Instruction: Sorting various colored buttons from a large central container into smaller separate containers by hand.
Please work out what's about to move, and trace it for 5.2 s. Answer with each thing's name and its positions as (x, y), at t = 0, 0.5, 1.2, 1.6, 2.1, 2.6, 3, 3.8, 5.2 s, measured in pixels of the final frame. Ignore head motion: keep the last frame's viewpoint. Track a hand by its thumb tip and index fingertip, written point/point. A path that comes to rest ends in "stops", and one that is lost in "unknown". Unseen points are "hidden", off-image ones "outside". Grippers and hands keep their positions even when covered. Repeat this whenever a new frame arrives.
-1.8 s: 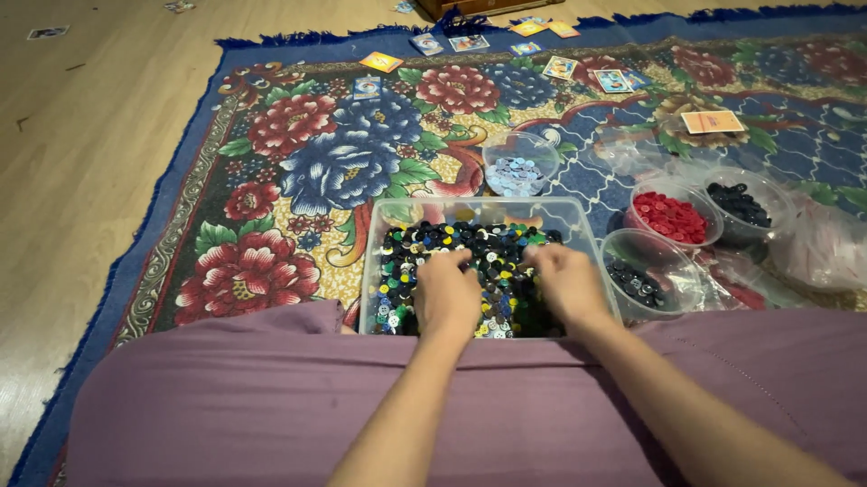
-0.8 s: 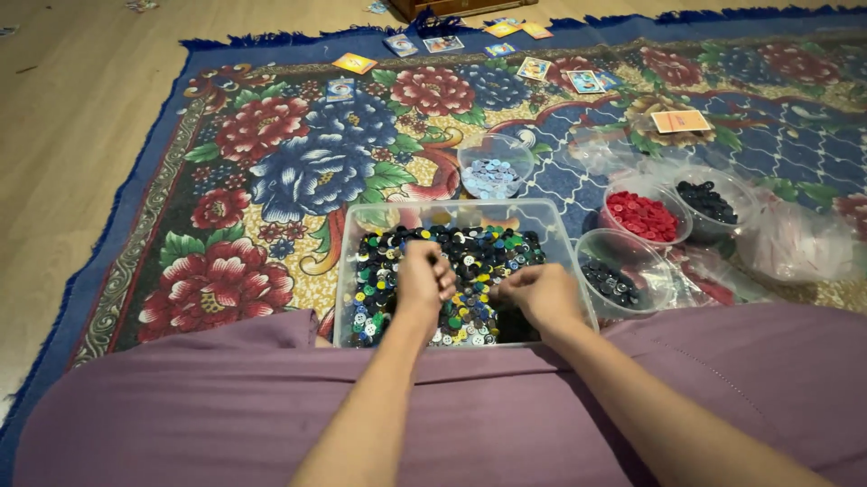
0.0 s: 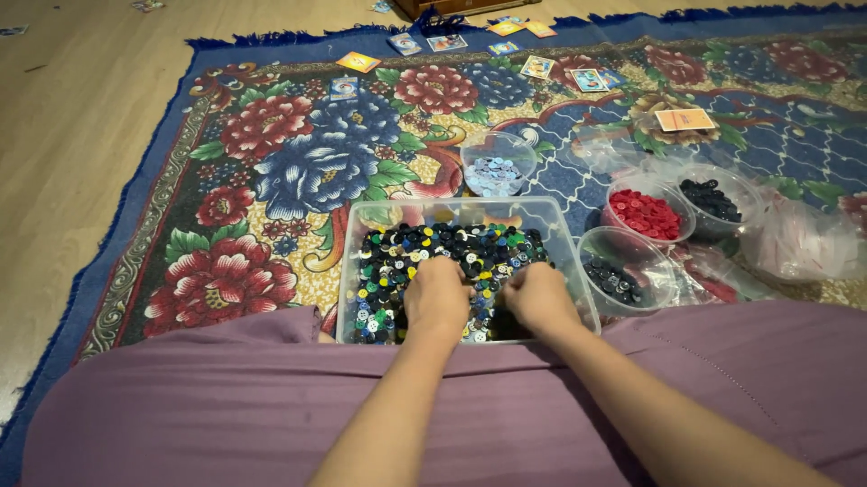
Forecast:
handful of dark buttons: (447, 271) (449, 267) (427, 268) hidden hidden hidden hidden hidden hidden
left hand: (468, 293)/(464, 284) (465, 269)/(468, 275) (455, 259)/(449, 264) (456, 283)/(459, 286) (610, 232)/(604, 245) (631, 233)/(626, 220) (496, 253)/(506, 250) (474, 299)/(469, 306) (461, 285)/(451, 267)
right hand: (508, 292)/(507, 296) (538, 235)/(536, 259) (501, 273)/(512, 284) (499, 291)/(494, 283) (647, 193)/(631, 202) (652, 204)/(625, 218) (632, 235)/(627, 218) (487, 284)/(483, 296) (518, 267)/(520, 268)

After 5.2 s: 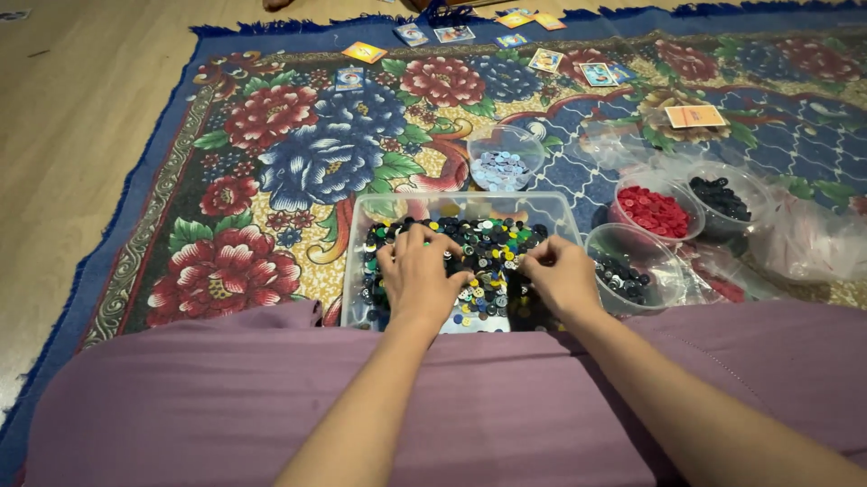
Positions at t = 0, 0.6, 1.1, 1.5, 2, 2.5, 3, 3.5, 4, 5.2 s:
handful of dark buttons: hidden hidden hidden (546, 270) hidden hidden hidden (536, 277) hidden (563, 251)
left hand: (467, 279)/(457, 260) (461, 275)/(457, 268) (464, 275)/(460, 278) (447, 255)/(463, 258) (462, 272)/(463, 269) (447, 246)/(443, 251) (445, 245)/(446, 250) (463, 264)/(455, 261) (421, 237)/(428, 237) (474, 273)/(474, 270)
right hand: (525, 262)/(527, 263) (503, 276)/(498, 261) (522, 251)/(522, 266) (542, 232)/(546, 253) (495, 289)/(474, 274) (494, 272)/(494, 270) (530, 255)/(539, 266) (522, 239)/(519, 255) (501, 246)/(510, 261) (556, 233)/(563, 249)

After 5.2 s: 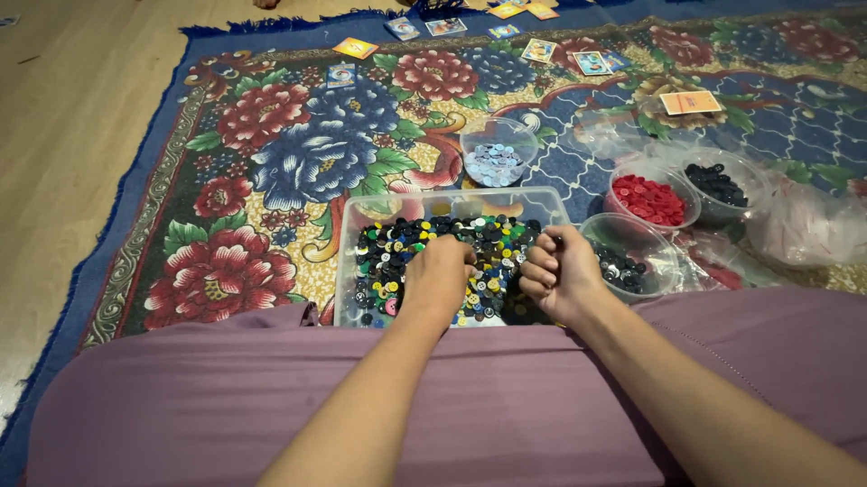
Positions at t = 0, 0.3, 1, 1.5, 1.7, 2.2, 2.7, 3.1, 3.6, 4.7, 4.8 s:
handful of dark buttons: (427, 250) (427, 250) (403, 262) (383, 259) hidden hidden hidden hidden hidden (404, 269) (407, 270)
handful of dark buttons: (557, 246) (533, 265) hidden hidden hidden hidden hidden hidden hidden hidden hidden
left hand: (469, 271)/(469, 268) (449, 243)/(448, 248) (421, 244)/(422, 251) (369, 241)/(379, 241) (379, 250)/(398, 243) (405, 269)/(400, 261) (370, 258)/(399, 272) (382, 268)/(401, 267) (400, 287)/(387, 272) (397, 245)/(404, 249) (398, 256)/(407, 247)
right hand: (549, 229)/(556, 245) (530, 239)/(511, 234) (505, 254)/(508, 262) (484, 271)/(482, 265) (528, 246)/(521, 256) (518, 233)/(508, 248) (432, 259)/(438, 267) (421, 275)/(411, 258) (418, 277)/(414, 270) (433, 252)/(442, 261) (412, 269)/(420, 269)

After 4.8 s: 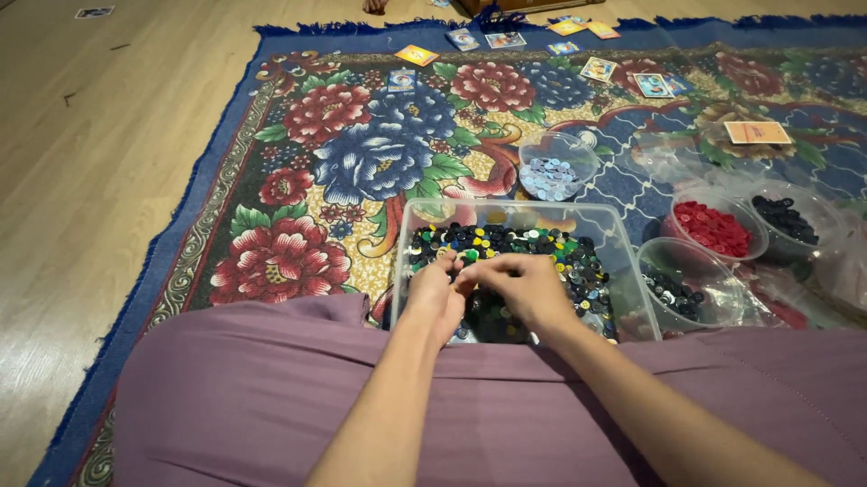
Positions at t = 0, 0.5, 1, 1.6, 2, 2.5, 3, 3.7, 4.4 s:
handful of dark buttons: (452, 275) hidden hidden hidden (432, 266) hidden hidden hidden hidden
left hand: (445, 260)/(454, 252) (444, 256)/(453, 273) (452, 283)/(455, 277) (455, 283)/(452, 285) (428, 245)/(435, 250) (442, 280)/(448, 267) (459, 283)/(463, 279) (565, 247)/(576, 212) (709, 222)/(707, 243)
right hand: (463, 274)/(469, 275) (517, 250)/(510, 261) (475, 279)/(470, 269) (521, 237)/(517, 265) (491, 238)/(493, 257) (466, 280)/(458, 270) (489, 258)/(507, 272) (703, 248)/(688, 266) (692, 260)/(701, 234)

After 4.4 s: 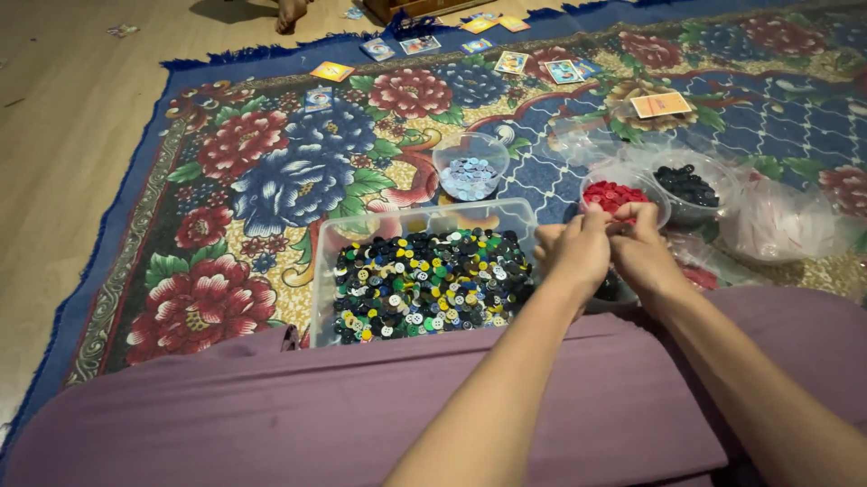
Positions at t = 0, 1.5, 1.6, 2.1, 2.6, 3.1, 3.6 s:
left hand: (599, 205)/(606, 223) (409, 337)/(398, 313) (405, 340)/(399, 321) (399, 317)/(398, 318) (375, 280)/(389, 272) (397, 293)/(401, 294) (381, 330)/(394, 327)
right hand: (598, 241)/(605, 214) (470, 321)/(460, 312) (477, 323)/(467, 314) (485, 263)/(474, 257) (473, 321)/(464, 306) (466, 306)/(464, 304) (462, 305)/(481, 306)

